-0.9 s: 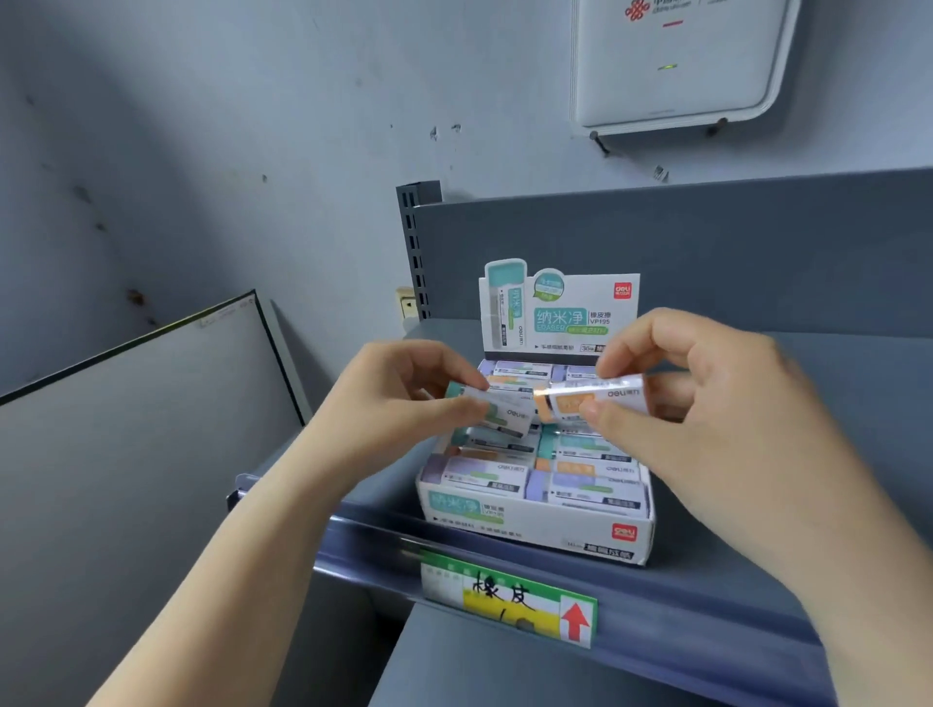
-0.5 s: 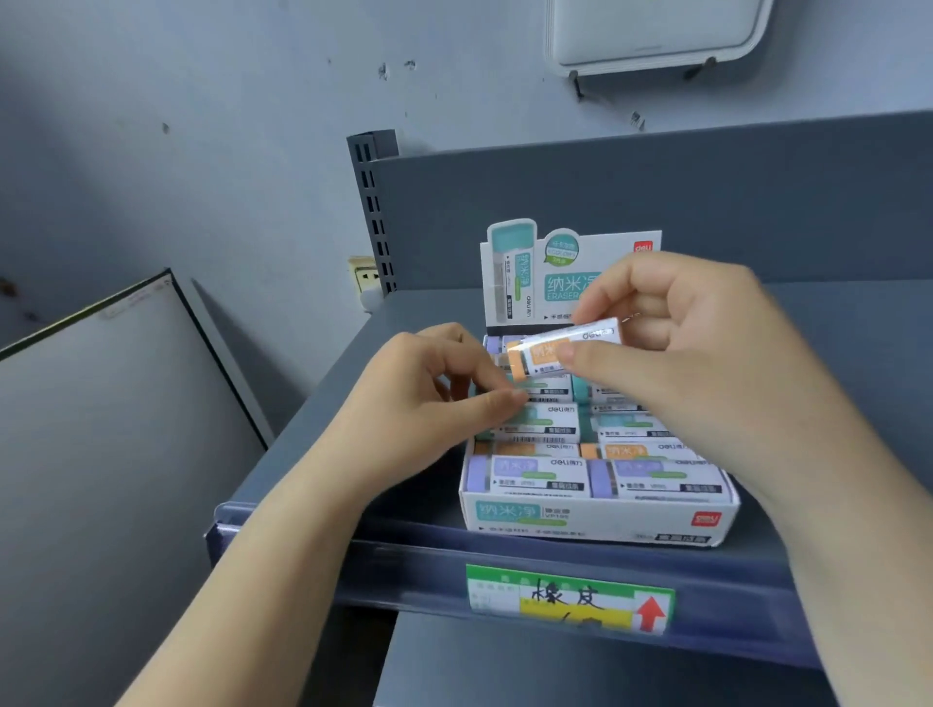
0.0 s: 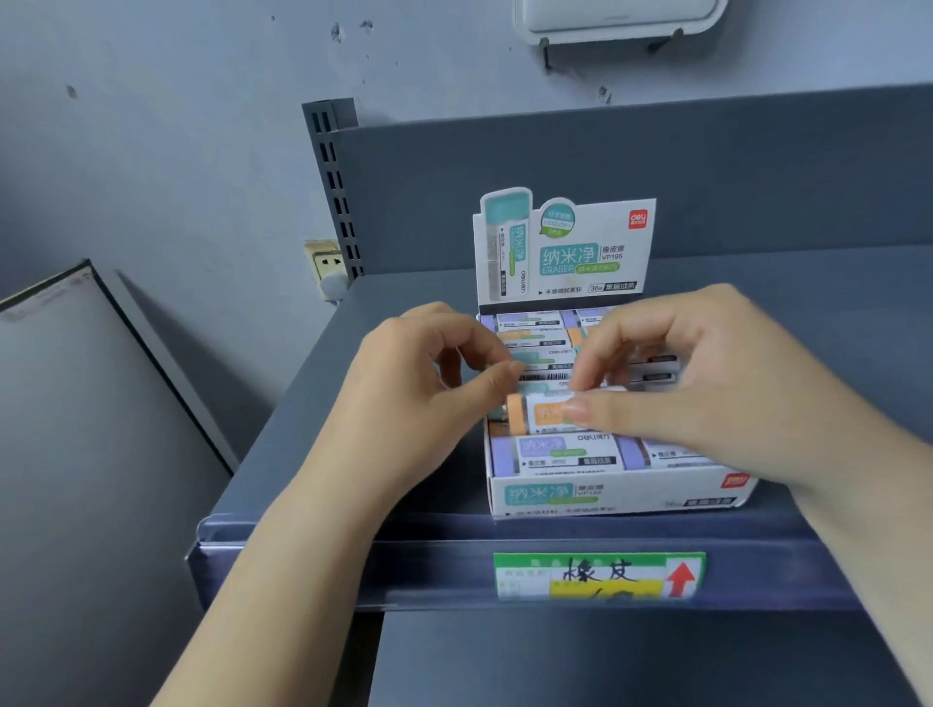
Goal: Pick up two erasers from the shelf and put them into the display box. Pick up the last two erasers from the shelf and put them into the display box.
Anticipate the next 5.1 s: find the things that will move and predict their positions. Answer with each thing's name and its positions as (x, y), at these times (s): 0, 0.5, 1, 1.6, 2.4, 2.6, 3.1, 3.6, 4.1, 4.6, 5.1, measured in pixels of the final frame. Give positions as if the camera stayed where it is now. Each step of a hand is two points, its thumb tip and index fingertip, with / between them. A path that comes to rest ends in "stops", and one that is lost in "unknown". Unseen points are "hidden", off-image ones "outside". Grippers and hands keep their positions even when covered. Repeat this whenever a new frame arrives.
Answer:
white eraser with orange end: (561, 413) (543, 419) (566, 416) stops
white eraser with orange end: hidden hidden outside outside outside outside outside outside outside outside (567, 521)
left hand: (520, 365)/(515, 375) (511, 367)/(510, 388) (579, 314)/(588, 309) outside outside outside outside outside outside outside (640, 515)/(571, 478)
right hand: (551, 419)/(575, 408) (548, 413)/(542, 412) (725, 327)/(725, 353) outside outside outside outside outside outside outside (922, 420)/outside

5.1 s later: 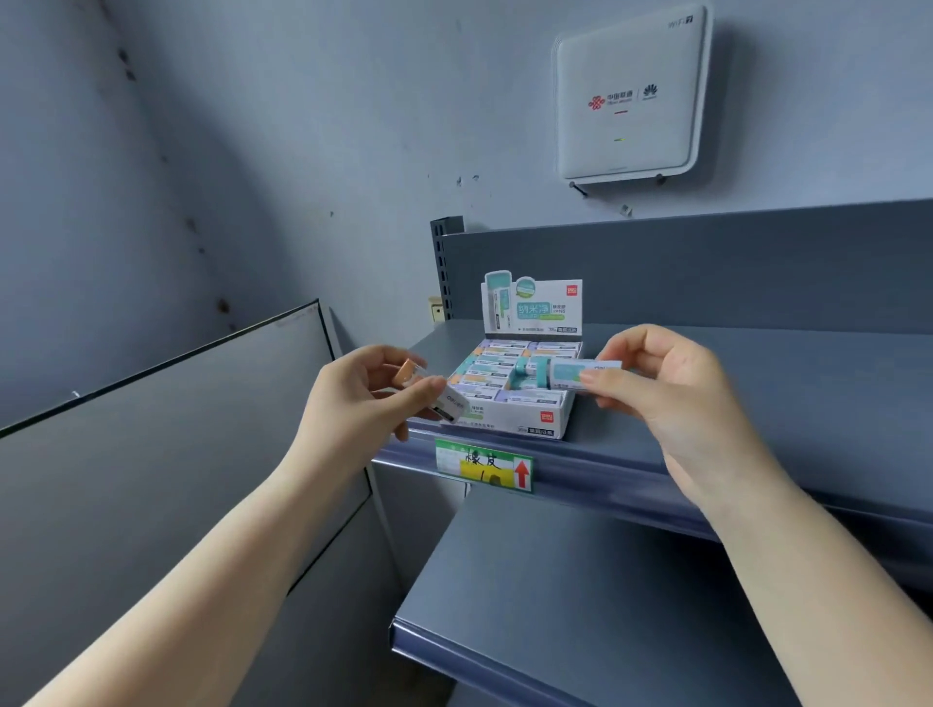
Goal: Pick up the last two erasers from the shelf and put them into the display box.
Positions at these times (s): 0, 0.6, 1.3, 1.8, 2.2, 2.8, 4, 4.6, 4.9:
white eraser with orange end: (432, 391) (475, 334) (501, 343) (523, 359) (547, 387) (522, 384) (534, 386) stops
white eraser with teal end: (579, 375) (535, 359) (527, 367) stops
left hand: (442, 381)/(429, 369) (477, 316)/(466, 326) (498, 324)/(496, 331) (511, 341)/(517, 350) (476, 374)/(479, 371) (459, 380)/(489, 371) (483, 353)/(500, 343) (480, 370)/(499, 354) (457, 380)/(479, 379)
right hand: (575, 373)/(598, 363) (533, 360)/(546, 350) (530, 370)/(531, 367) (511, 357)/(519, 351) (536, 365)/(536, 370) (500, 381)/(493, 370) (547, 335)/(538, 334) (532, 361)/(520, 352) (510, 380)/(511, 378)

